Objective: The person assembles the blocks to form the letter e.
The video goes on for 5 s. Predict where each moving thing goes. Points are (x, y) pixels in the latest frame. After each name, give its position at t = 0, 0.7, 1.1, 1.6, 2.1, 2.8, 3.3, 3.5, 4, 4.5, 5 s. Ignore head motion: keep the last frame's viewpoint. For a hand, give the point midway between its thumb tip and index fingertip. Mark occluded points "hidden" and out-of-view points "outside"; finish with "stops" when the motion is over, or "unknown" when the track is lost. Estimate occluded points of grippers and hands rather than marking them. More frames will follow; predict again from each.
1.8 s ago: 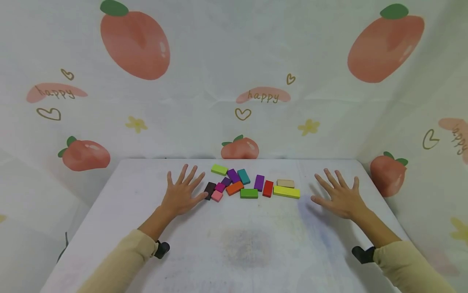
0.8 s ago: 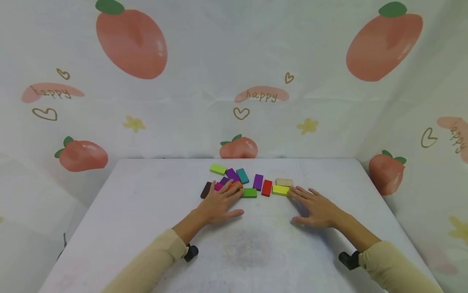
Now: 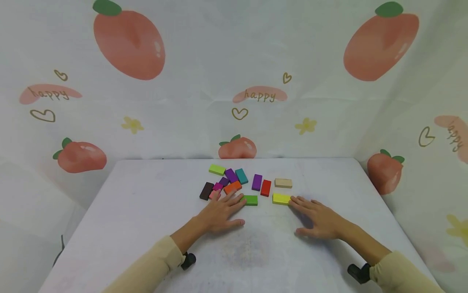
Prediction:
green block: (249, 200) (254, 211) (255, 213) (257, 217) (258, 221) stops
long yellow block: (286, 199) (284, 211) (283, 215) (282, 217) (282, 221) stops
small light pink block: (214, 195) (214, 195) (214, 195) (214, 195) (214, 195) (214, 195) (214, 195) (214, 195) (215, 195) (217, 201) (227, 210)
left hand: (244, 213) (249, 225) unknown
right hand: (291, 218) (289, 232) (288, 236) (286, 237) stops

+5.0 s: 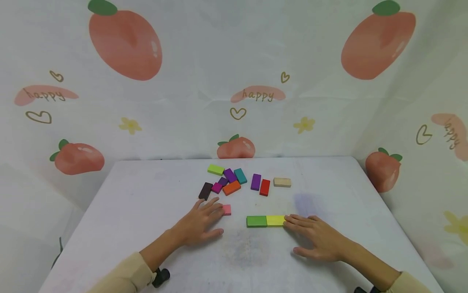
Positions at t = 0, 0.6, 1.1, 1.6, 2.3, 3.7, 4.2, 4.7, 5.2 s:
small light pink block: (226, 210) (239, 219) (242, 222) (243, 221) hidden (243, 223) stops
red block: (265, 187) (265, 187) (265, 187) (265, 187) (265, 187) (265, 188) (267, 191) (274, 197) (282, 202)
left hand: (222, 223) (234, 234) (238, 236) (239, 234) (254, 227) (262, 191) (264, 196) (269, 202) (278, 207)

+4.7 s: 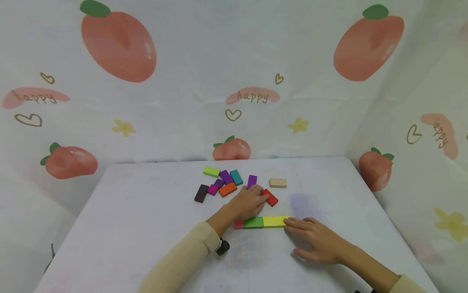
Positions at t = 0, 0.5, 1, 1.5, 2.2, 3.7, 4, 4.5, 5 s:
red block: (270, 198) (278, 203) (284, 205) stops
left hand: (266, 203) (275, 207) (280, 210) (282, 212) (282, 212) (275, 193) (272, 194) (270, 196) (269, 197)

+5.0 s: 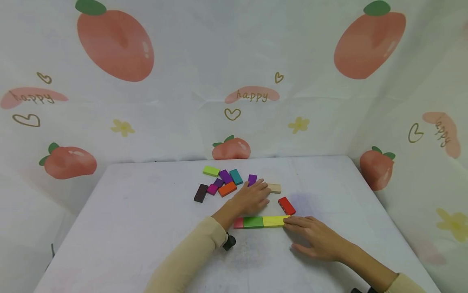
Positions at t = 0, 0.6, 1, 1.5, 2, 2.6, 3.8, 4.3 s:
left hand: (269, 197) (273, 197) (271, 199) (270, 200) (270, 198) (271, 197) (271, 197) (256, 184)

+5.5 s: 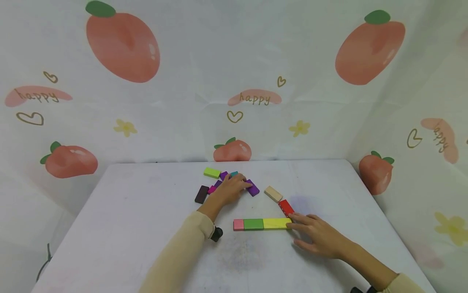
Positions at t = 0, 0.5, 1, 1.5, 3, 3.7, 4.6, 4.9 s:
teal block: (234, 174) (234, 174) (234, 174) (234, 174) (240, 184) (239, 180) (236, 188) (236, 190)
left hand: (246, 189) (249, 193) (249, 193) (250, 193) (242, 185) (239, 185) (234, 194) (234, 197)

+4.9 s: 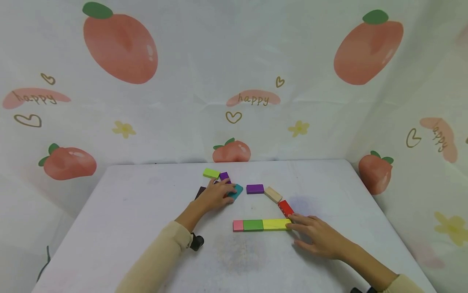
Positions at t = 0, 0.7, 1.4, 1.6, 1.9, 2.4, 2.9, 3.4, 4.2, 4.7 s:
orange block: hidden hidden hidden hidden hidden (220, 200) (217, 201) (218, 209) (226, 212) (228, 211)

